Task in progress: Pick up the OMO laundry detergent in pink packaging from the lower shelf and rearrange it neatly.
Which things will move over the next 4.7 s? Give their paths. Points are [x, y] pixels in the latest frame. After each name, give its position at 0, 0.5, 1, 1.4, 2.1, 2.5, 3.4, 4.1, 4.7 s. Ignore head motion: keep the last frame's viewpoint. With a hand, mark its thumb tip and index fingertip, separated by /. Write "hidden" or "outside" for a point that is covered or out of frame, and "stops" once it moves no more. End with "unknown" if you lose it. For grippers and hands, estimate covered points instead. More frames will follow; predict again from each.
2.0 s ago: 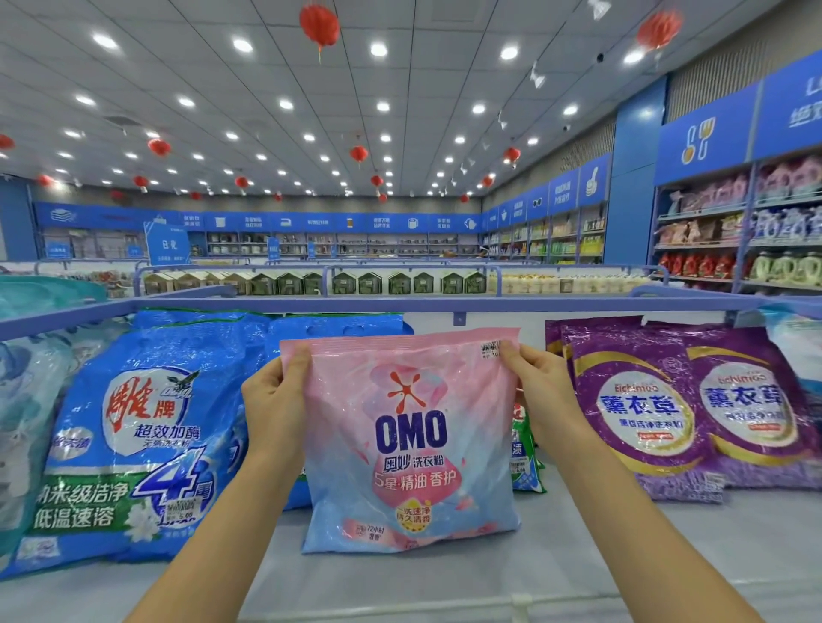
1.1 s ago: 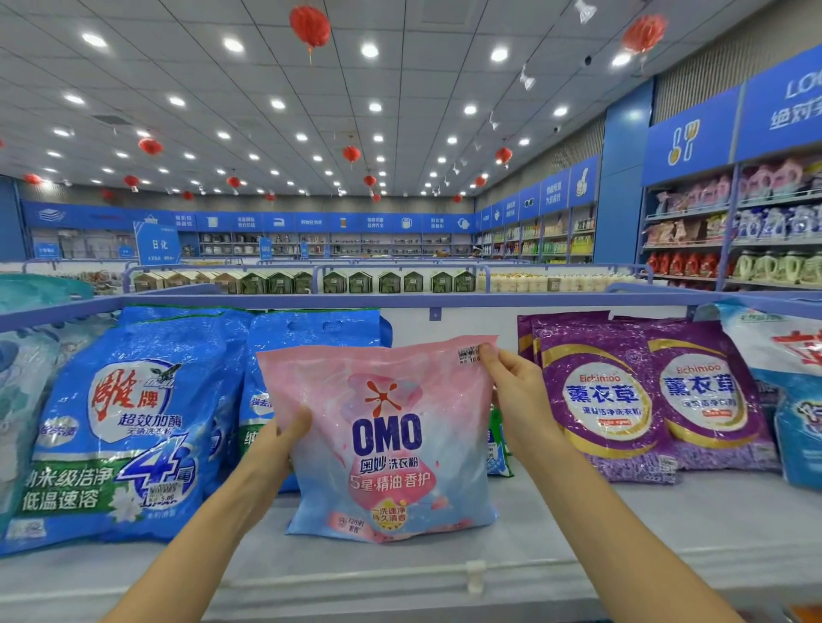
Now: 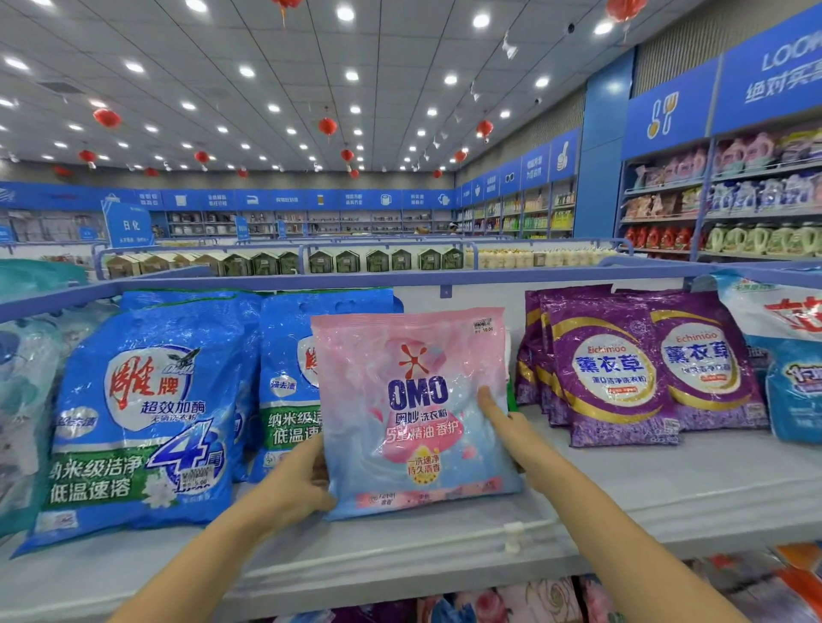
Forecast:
pink OMO detergent bag: [414, 411] [417, 413] [590, 382] outside outside outside outside outside outside
left hand: [339, 505]/[356, 449] [360, 398]/[371, 416] [501, 351]/[511, 366] outside outside outside outside outside outside
right hand: [471, 386]/[480, 409] [468, 454]/[462, 426] [693, 443]/[686, 433] outside outside outside outside outside outside

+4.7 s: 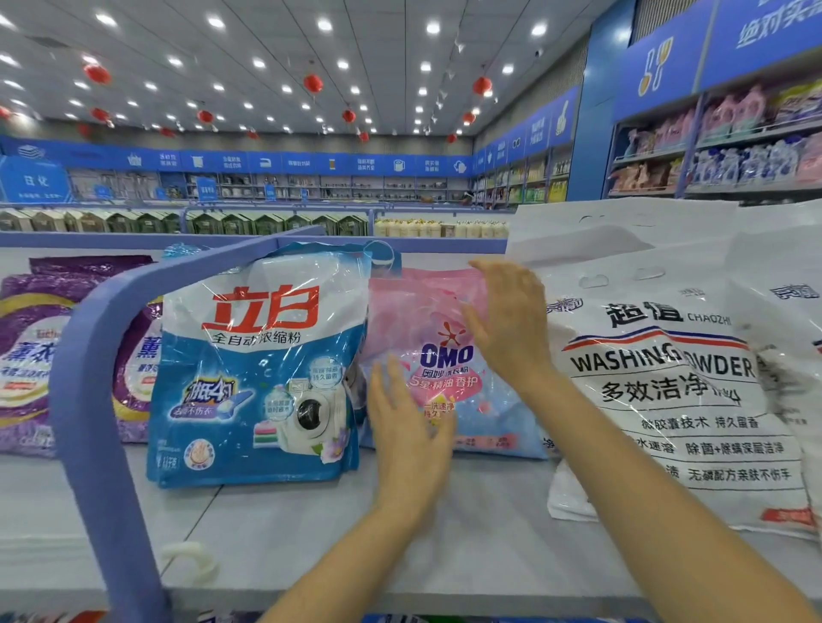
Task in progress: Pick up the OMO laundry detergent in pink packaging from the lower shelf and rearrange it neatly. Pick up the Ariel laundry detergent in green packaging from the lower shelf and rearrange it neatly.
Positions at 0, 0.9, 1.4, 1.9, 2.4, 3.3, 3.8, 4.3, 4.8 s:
pink OMO detergent bag: [447, 366] [467, 363] [461, 353] [462, 337] stops
green and white Ariel detergent bag: outside outside outside outside outside outside outside outside [361, 561]
left hand: [458, 403]/[411, 347] [483, 438]/[514, 402] [480, 428]/[486, 378] [354, 500]/[357, 444] outside outside/[334, 615] outside outside [218, 481]/[284, 486]
right hand: [455, 300]/[466, 267] [412, 269]/[433, 278] [464, 288]/[463, 271] [482, 464]/[475, 440] outside outside outside [520, 619]/[430, 600] [478, 566]/[465, 568]

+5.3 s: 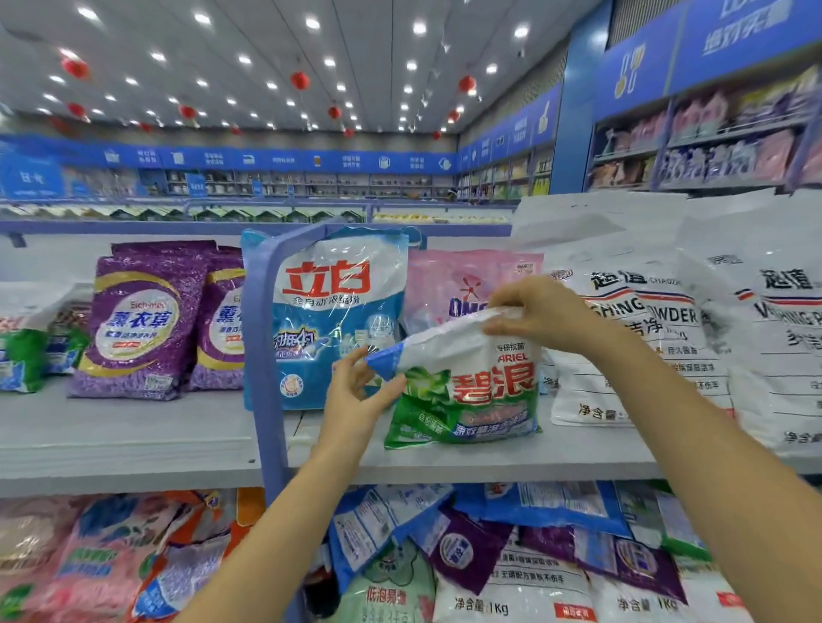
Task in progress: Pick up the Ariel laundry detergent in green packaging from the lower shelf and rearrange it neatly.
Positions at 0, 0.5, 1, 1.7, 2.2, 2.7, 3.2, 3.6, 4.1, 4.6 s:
green and white Ariel detergent bag: [462, 383] [464, 368] [452, 365] [455, 365] [452, 358] [450, 367] [433, 343] [218, 325] outside outside
left hand: [401, 376]/[374, 342] [412, 289]/[411, 293] [398, 325]/[386, 325] [408, 362]/[406, 371] [394, 360]/[408, 364] [380, 359]/[404, 364] [336, 348]/[366, 352] [60, 328]/[115, 334] outside outside
right hand: [477, 327]/[485, 319] [533, 292]/[524, 293] [519, 291]/[518, 281] [519, 272]/[521, 263] [531, 274]/[536, 266] [493, 377]/[485, 373] [518, 348]/[492, 345] [299, 336]/[282, 330] outside outside/[21, 355]

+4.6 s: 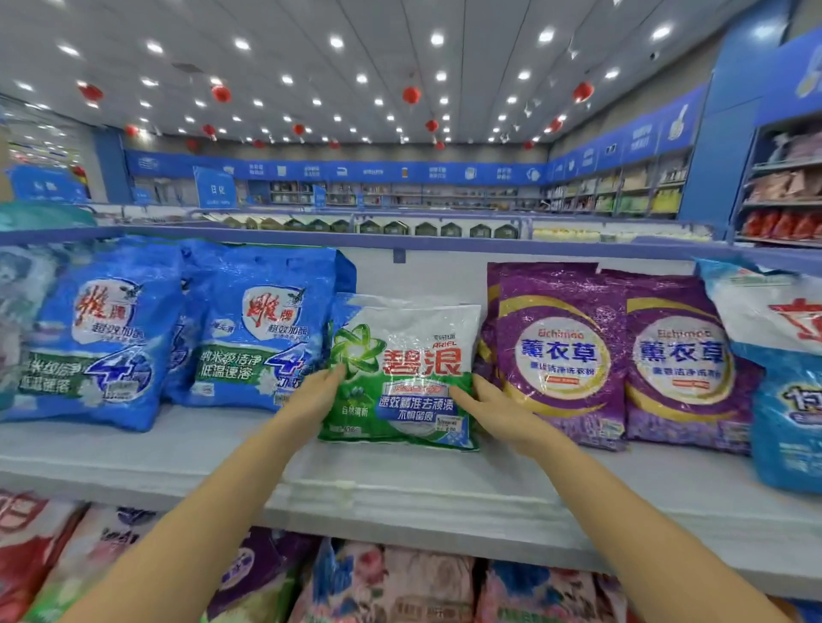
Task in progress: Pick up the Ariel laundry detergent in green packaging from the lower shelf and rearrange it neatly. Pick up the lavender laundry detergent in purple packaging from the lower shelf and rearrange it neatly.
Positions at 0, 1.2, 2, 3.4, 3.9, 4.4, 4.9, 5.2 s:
purple lavender detergent bag: [253, 568] [253, 568] [241, 554] outside [254, 477] [411, 371] [606, 344] [553, 392]
left hand: [348, 363]/[351, 376] [349, 421]/[335, 384] outside/[225, 594] [193, 541]/[166, 571] [246, 329]/[245, 370] [365, 255]/[319, 271] [550, 407]/[549, 383] [510, 433]/[506, 420]
right hand: [445, 392]/[446, 380] [468, 419]/[469, 389] [452, 493]/[463, 479] [439, 507]/[457, 468] [243, 586]/[302, 509] [460, 412]/[451, 398] [663, 376]/[633, 365] [591, 402]/[586, 390]

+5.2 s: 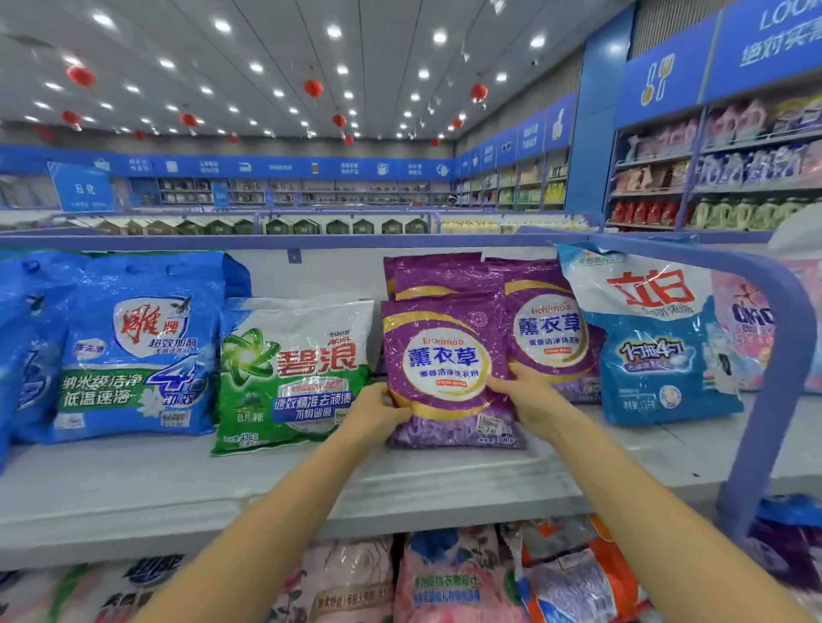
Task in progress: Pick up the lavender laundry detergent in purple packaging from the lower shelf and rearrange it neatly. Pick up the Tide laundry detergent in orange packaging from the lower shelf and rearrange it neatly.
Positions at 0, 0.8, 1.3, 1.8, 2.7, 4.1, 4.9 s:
orange Tide detergent bag: [572, 572] [572, 572] [572, 572] [590, 564] [607, 609] [564, 471] [313, 330]
left hand: [412, 416]/[408, 404] [432, 428]/[395, 368] outside/[457, 593] outside/[466, 565] outside/[495, 610] [462, 494]/[490, 452] [232, 298]/[232, 297]
right hand: [479, 377]/[477, 367] [481, 397]/[489, 368] [544, 617]/[543, 577] outside/[556, 582] [649, 574]/[659, 560] [807, 549]/[722, 475] [400, 261]/[392, 272]

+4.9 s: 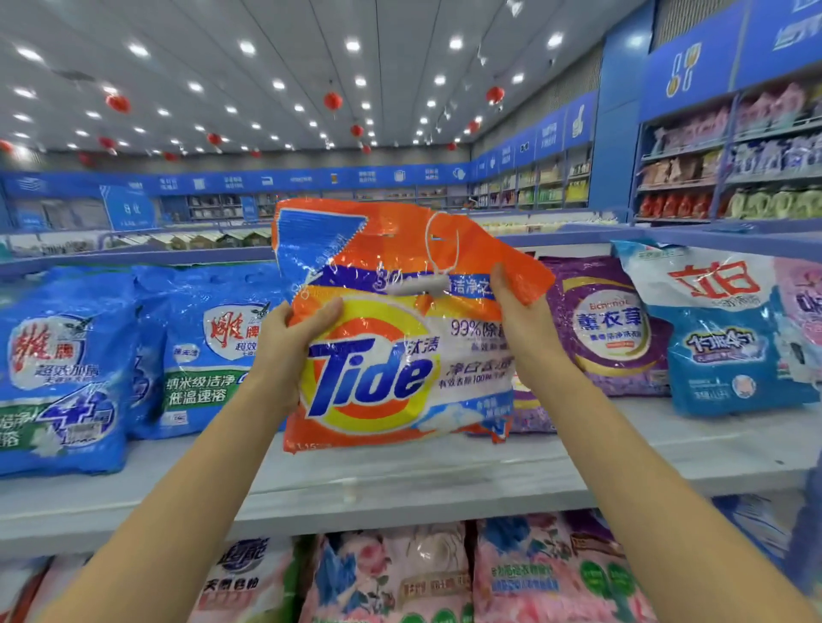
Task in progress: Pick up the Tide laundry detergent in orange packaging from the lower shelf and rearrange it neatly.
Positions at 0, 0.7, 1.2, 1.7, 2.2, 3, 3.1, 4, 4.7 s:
orange Tide detergent bag: [405, 328] [351, 362] [349, 358] [353, 359] [325, 336] outside outside hidden outside
left hand: [340, 300]/[330, 300] [269, 316]/[269, 318] [250, 303]/[258, 308] [296, 435]/[294, 410] [254, 396]/[251, 384] outside unknown
right hand: [489, 260]/[482, 271] [439, 256]/[431, 279] [443, 258]/[431, 278] [402, 425]/[409, 395] [386, 383]/[397, 384] outside outside outside outside

